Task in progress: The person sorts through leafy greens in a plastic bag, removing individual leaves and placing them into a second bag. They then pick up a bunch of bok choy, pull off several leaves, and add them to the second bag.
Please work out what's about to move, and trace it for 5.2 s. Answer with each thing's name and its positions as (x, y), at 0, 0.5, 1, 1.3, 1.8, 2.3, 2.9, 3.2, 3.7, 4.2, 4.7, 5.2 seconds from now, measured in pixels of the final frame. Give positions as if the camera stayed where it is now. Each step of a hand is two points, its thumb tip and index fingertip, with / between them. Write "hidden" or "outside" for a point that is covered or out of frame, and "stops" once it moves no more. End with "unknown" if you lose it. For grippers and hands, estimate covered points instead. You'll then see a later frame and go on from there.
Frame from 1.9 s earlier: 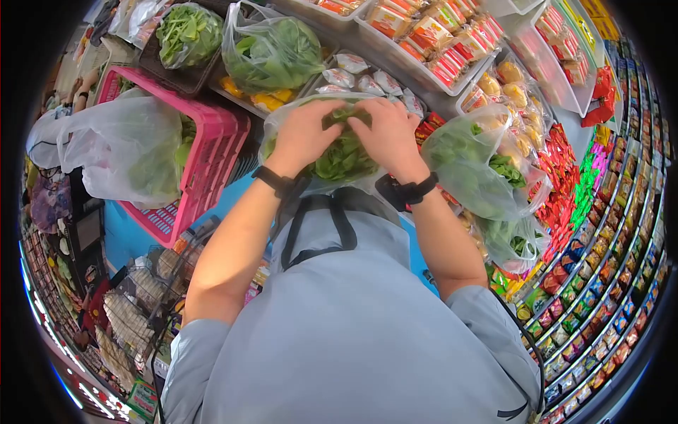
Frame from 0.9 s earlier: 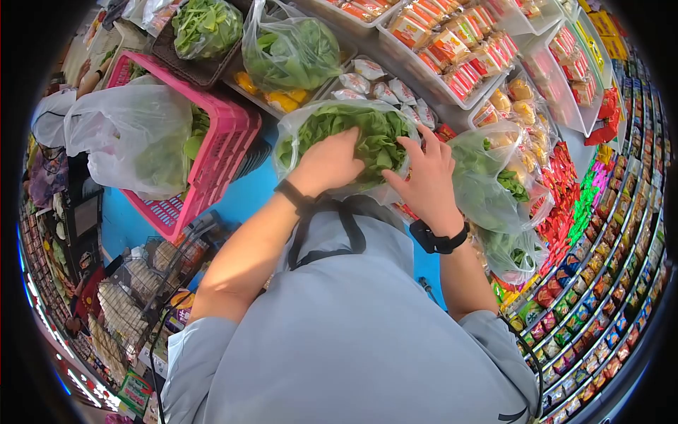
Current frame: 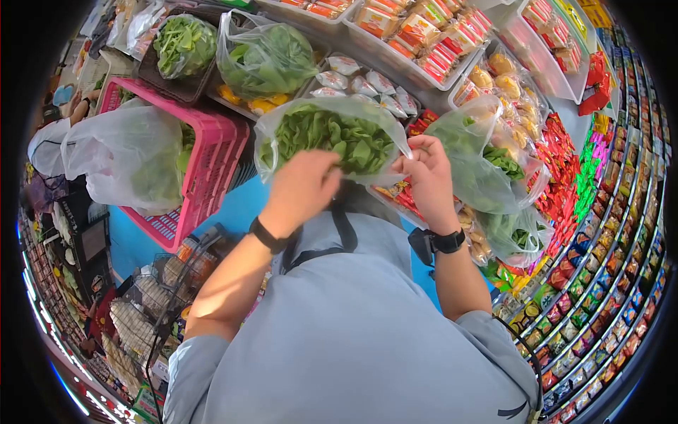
left hand: (334, 174)/(337, 155) (359, 192)/(360, 184) (365, 171)/(357, 171) (377, 184)/(363, 180) (351, 160)/(344, 159) (347, 171)/(344, 168) (315, 196)/(315, 186) (307, 204)/(310, 197) (313, 204)/(312, 197) (315, 173)/(313, 171) (309, 178)/(308, 175) (324, 222)/(331, 206)
right hand: (403, 160)/(407, 139) (405, 164)/(408, 148) (406, 172)/(408, 155) (401, 173)/(403, 157) (408, 169)/(409, 157) (409, 167)/(408, 158) (391, 172)/(391, 163) (386, 153)/(389, 137) (338, 191)/(340, 175) (342, 202)/(348, 188) (340, 206)/(342, 179) (340, 210)/(343, 185)

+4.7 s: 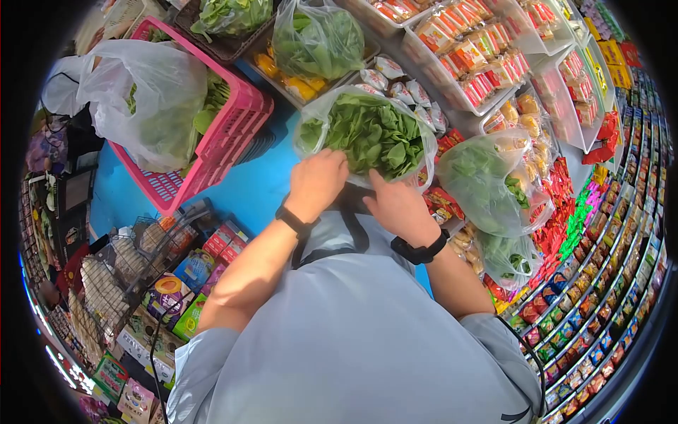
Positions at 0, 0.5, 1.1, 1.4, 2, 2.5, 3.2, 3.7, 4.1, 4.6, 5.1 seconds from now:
left hand: (345, 165)/(342, 163) (348, 212)/(357, 198) (342, 200)/(347, 170) (341, 215)/(346, 197) (329, 187)/(329, 156) (328, 192)/(336, 164) (338, 204)/(346, 178) (348, 170)/(344, 170) (351, 162)/(345, 163) (340, 159)/(333, 160) (303, 149)/(307, 151)
right hand: (369, 200)/(375, 175) (366, 204)/(373, 180) (368, 206)/(378, 192) (353, 191)/(353, 177) (365, 186)/(370, 177) (361, 183)/(363, 169) (360, 180)/(363, 150) (360, 178)/(362, 148) (360, 176)/(361, 145) (359, 175)/(362, 142) (357, 180)/(360, 149)

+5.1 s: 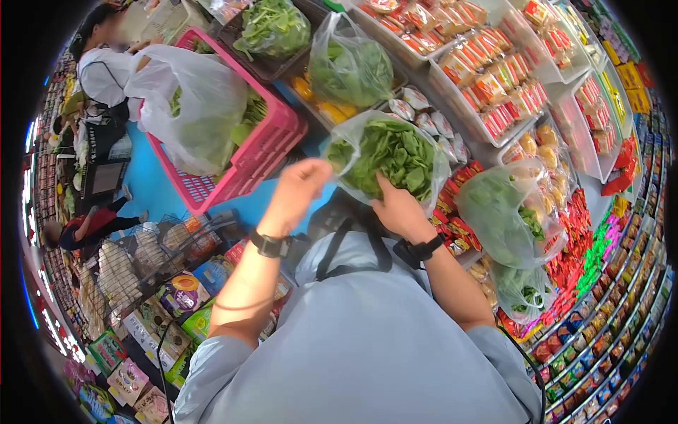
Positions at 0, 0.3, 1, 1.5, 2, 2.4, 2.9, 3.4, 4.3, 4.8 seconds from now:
clear plastic bag of leafy greens: (388, 159) (387, 159) (389, 155) (388, 160) (387, 155) (390, 152) (387, 151) (384, 149) (369, 153) (385, 147)
small yellowish leaf scrap: (333, 167) (298, 90) hidden hidden hidden hidden hidden hidden hidden hidden
left hand: (329, 167)/(333, 170) (286, 87)/(296, 90) (370, 192)/(377, 190) (355, 196)/(358, 185) (356, 187)/(361, 175) (351, 176)/(362, 165) (343, 169)/(358, 158) (346, 164)/(359, 155) (341, 168)/(355, 160) (342, 155)/(359, 143)
right hand: (378, 202)/(383, 174) (377, 201)/(382, 171) (380, 191)/(379, 168) (374, 200)/(376, 189) (368, 186)/(376, 185) (366, 179)/(374, 178) (371, 179)/(376, 178) (363, 188)/(366, 188) (264, 25)/(269, 23) (367, 195)/(371, 169)

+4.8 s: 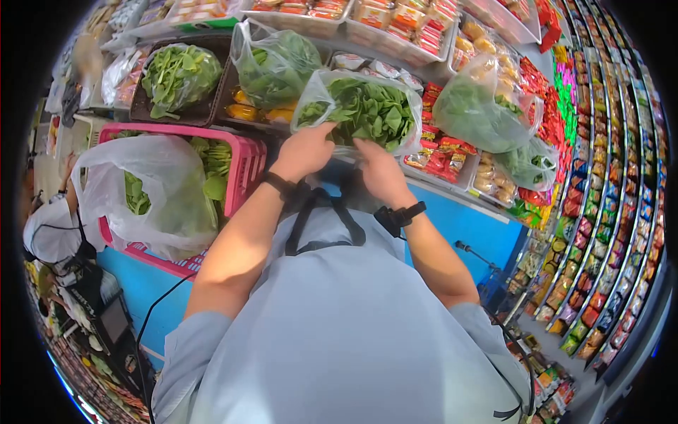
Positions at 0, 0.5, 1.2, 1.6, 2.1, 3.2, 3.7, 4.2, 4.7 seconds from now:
broad green leaf: hidden hidden hidden hidden hidden hidden (371, 149) (370, 139) (365, 123)
left hand: (326, 142)/(333, 123) (327, 142)/(334, 123) (326, 134)/(333, 117) (324, 134)/(335, 113) (325, 133)/(334, 112) (328, 147)/(333, 125) (326, 149)/(331, 132) (325, 157)/(331, 139) (321, 144)/(310, 132)
right hand: (369, 162)/(358, 139) (365, 158)/(354, 133) (367, 141)/(366, 122) (369, 141)/(364, 122) (374, 144)/(368, 132) (350, 140)/(349, 140) (378, 139)/(369, 134) (381, 137)/(365, 130) (368, 127)/(371, 119)

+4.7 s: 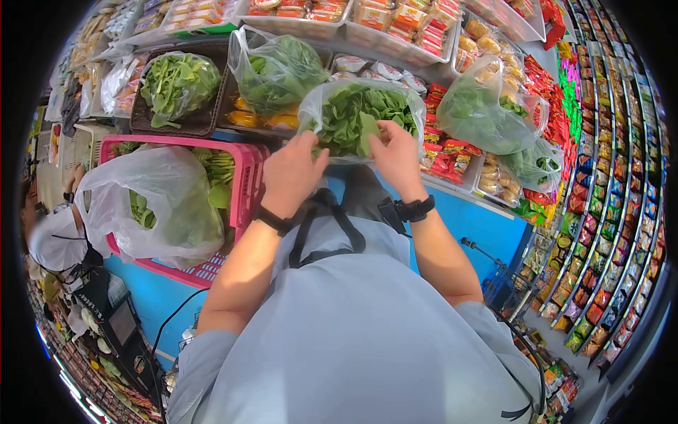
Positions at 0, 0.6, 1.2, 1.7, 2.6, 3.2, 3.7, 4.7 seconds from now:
clear plastic bag of leafy greens: (361, 119) (356, 125) (362, 122) (376, 123) (374, 122) (384, 117) (384, 117) (372, 121)
leafy green sprig: hidden hidden hidden hidden hidden hidden (392, 135) (372, 111)
left hand: (324, 154)/(313, 142) (292, 122)/(298, 126) (276, 124)/(310, 119) (293, 133)/(317, 141) (396, 155)/(385, 154) (386, 145)/(382, 143) (385, 133)/(388, 137) (377, 148)/(373, 144)
right hand: (371, 136)/(374, 127) (344, 108)/(351, 104) (406, 126)/(411, 114) (444, 134)/(432, 128) (449, 145)/(448, 130) (449, 146)/(453, 135) (401, 152)/(406, 145) (390, 163)/(386, 150)

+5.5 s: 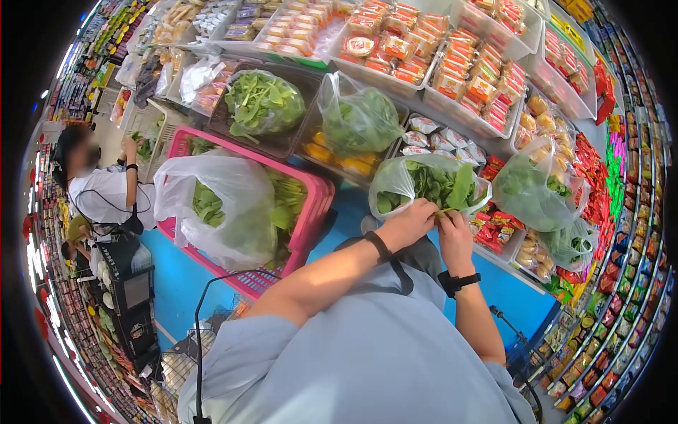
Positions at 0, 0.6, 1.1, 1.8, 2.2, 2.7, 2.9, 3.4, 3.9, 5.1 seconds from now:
clear plastic bag of leafy greens: (427, 188) (425, 190) (434, 192) (430, 196) (441, 194) (442, 192) (442, 193) (450, 188) (444, 188) (423, 186)
leafy green sprig: (460, 191) (434, 187) (421, 182) hidden hidden hidden hidden hidden hidden hidden
bunch of bok choy: hidden hidden hidden hidden hidden hidden (463, 213) (448, 197) (455, 197) (443, 200)
left hand: (432, 220)/(434, 212) (428, 216)/(425, 215) (429, 217)/(426, 215) (303, 115)/(289, 96) (448, 233)/(450, 224) (454, 229)/(453, 219) (453, 229)/(454, 215) (455, 211)/(447, 201) (455, 210)/(452, 193) (447, 204)/(440, 188)
right hand: (441, 224)/(440, 214) (438, 226)/(437, 215) (440, 228)/(440, 220) (439, 232)/(440, 222) (464, 228)/(471, 222) (496, 215)/(499, 206) (498, 218)/(502, 207) (498, 222)/(499, 200) (498, 213)/(501, 200) (459, 201)/(455, 191)

